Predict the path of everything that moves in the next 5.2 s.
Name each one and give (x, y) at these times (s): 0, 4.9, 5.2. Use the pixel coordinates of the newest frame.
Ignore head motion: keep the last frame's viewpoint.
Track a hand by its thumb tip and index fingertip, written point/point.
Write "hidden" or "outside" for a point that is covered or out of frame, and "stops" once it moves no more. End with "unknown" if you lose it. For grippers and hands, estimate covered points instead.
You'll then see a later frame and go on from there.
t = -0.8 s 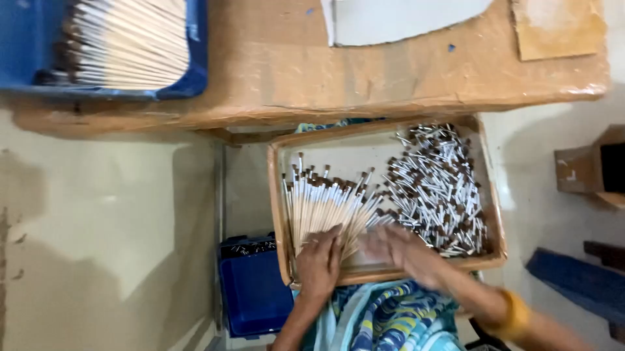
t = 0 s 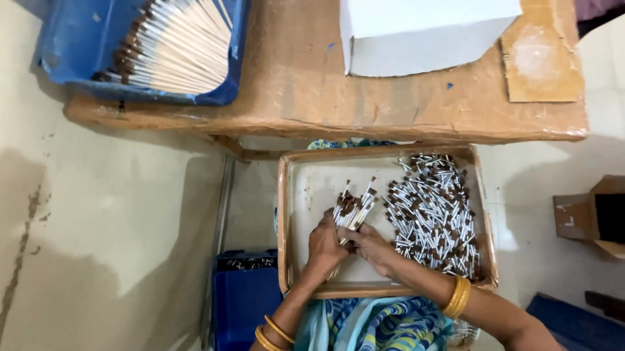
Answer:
right hand: (342, 231)/(340, 225) outside outside

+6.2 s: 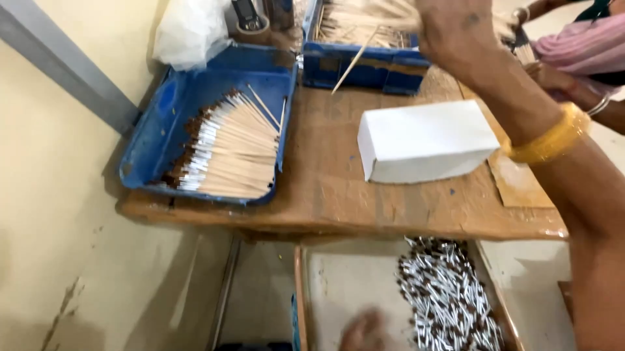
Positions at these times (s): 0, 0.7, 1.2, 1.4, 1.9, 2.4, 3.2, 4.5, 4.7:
bundle of bare wooden brush handles: (410, 14) (365, 279) (374, 307) (375, 300) (368, 292) (376, 298) (379, 337) (388, 325) (391, 326)
left hand: outside/(364, 322) (353, 308)/(360, 302) (371, 320)/(373, 280) (391, 326)/(368, 274) (395, 297)/(369, 270) (393, 314)/(383, 290) (392, 345)/(387, 332) (400, 330)/(396, 316) (400, 330)/(397, 317)
right hand: (433, 19)/(425, 8) (370, 307)/(370, 275) (360, 312)/(363, 287) (357, 309)/(363, 286) (358, 303)/(361, 276) (372, 311)/(362, 300) (421, 322)/(418, 323) outside/(404, 339) outside/(406, 341)

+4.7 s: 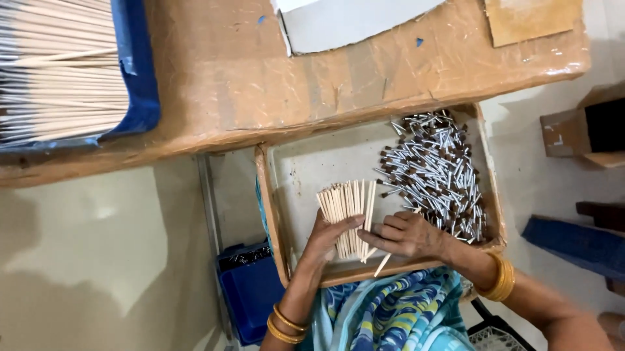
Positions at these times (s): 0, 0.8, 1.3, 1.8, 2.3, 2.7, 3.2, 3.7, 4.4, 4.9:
bundle of bare wooden brush handles: (349, 217) (338, 218) (340, 221) (339, 223) (344, 228) (345, 232) (349, 227) (351, 225) (344, 230) (346, 228)
left hand: (359, 220)/(357, 206) (350, 217)/(350, 206) (351, 219)/(348, 206) (349, 219)/(344, 207) (354, 228)/(347, 210) (352, 225)/(350, 215) stops
right hand: (382, 238)/(362, 232) (368, 220)/(368, 211) (375, 238)/(351, 232) (365, 231)/(363, 225) (367, 207)/(365, 218) (374, 252)/(356, 238) (361, 215)/(359, 215) (365, 215)/(365, 220) (370, 246)/(357, 224) (370, 219)/(378, 208)

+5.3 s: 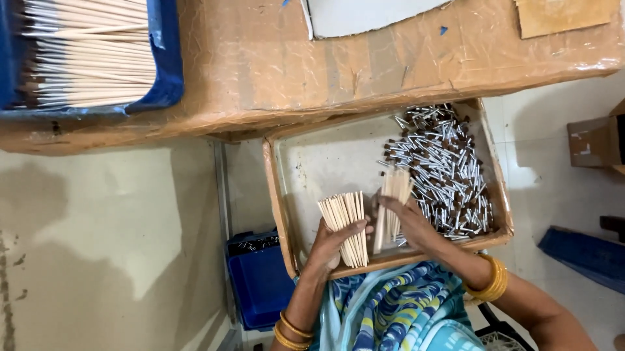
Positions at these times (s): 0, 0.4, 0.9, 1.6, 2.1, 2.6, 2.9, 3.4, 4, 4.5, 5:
bundle of bare wooden brush handles: (356, 224) (358, 234) (353, 224) (360, 234) (358, 228) (365, 221) (364, 220) (369, 221) (369, 225) (365, 237) (365, 220)
left hand: (360, 224)/(358, 210) (359, 220)/(358, 212) (360, 224)/(363, 215) (356, 225)/(355, 216) (363, 225)/(361, 214) (360, 225)/(362, 216) (369, 228)/(365, 216) (366, 227)/(369, 219) (360, 224)/(364, 214) stops
right hand: (383, 203)/(384, 198) (377, 250)/(368, 234) (390, 204)/(387, 204) (390, 255)/(366, 238) (371, 236)/(380, 207) (387, 208)/(383, 203) (365, 218)/(367, 207) (383, 212)/(383, 205) (394, 228)/(391, 224) (384, 249)/(365, 236) (362, 220)/(364, 213)

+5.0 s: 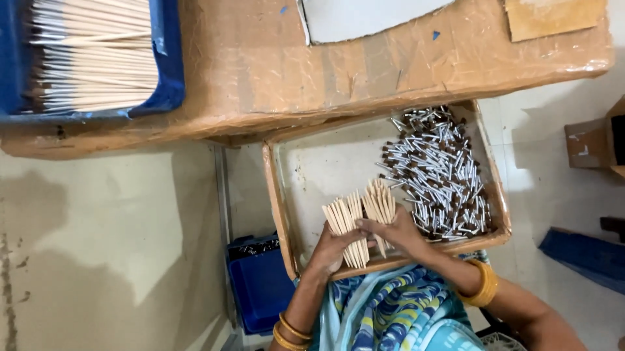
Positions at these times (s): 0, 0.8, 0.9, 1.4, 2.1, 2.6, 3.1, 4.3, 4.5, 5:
bundle of bare wooden brush handles: (363, 222) (360, 241) (360, 242) (366, 223) (362, 222) (376, 225) (356, 242) (365, 247) (366, 249) (374, 252)
left hand: (362, 229)/(362, 213) (356, 237)/(366, 217) (356, 238)/(365, 216) (361, 234)/(364, 208) (360, 244)/(364, 218) (350, 241)/(366, 217) (352, 237)/(363, 210) (358, 244)/(367, 212) (355, 241)/(367, 212) (352, 225)/(359, 205)
right hand: (361, 222)/(363, 215) (377, 252)/(364, 239) (379, 251)/(364, 240) (371, 221)/(364, 210) (361, 227)/(361, 217) (395, 233)/(392, 218) (377, 252)/(357, 237) (375, 252)/(371, 235) (382, 257)/(363, 243) (376, 239)/(370, 229)

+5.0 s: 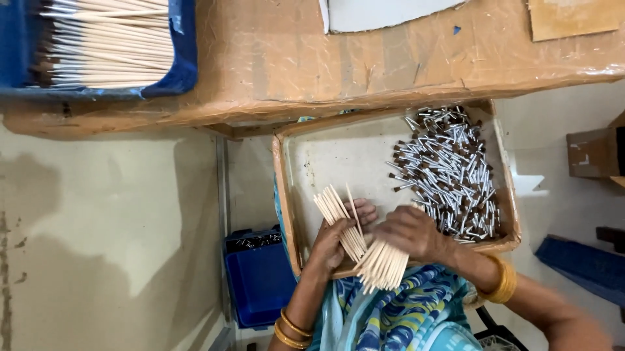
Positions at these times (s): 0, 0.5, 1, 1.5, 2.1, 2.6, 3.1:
bundle of bare wooden brush handles: (375, 249) (372, 214) (365, 241) (374, 213) (368, 249) (373, 209) (368, 250)
left hand: (355, 221)/(363, 201) (363, 227)/(361, 205) (363, 228)/(372, 203) (368, 233)/(369, 211) (361, 234)/(368, 205) (362, 233)/(361, 205) (356, 242)/(369, 211)
right hand: (378, 235)/(373, 226) (364, 219)/(365, 208) (371, 242)/(366, 221) (370, 221)/(370, 211) (369, 248)/(372, 226) (369, 221)/(369, 205) (380, 256)/(362, 236)

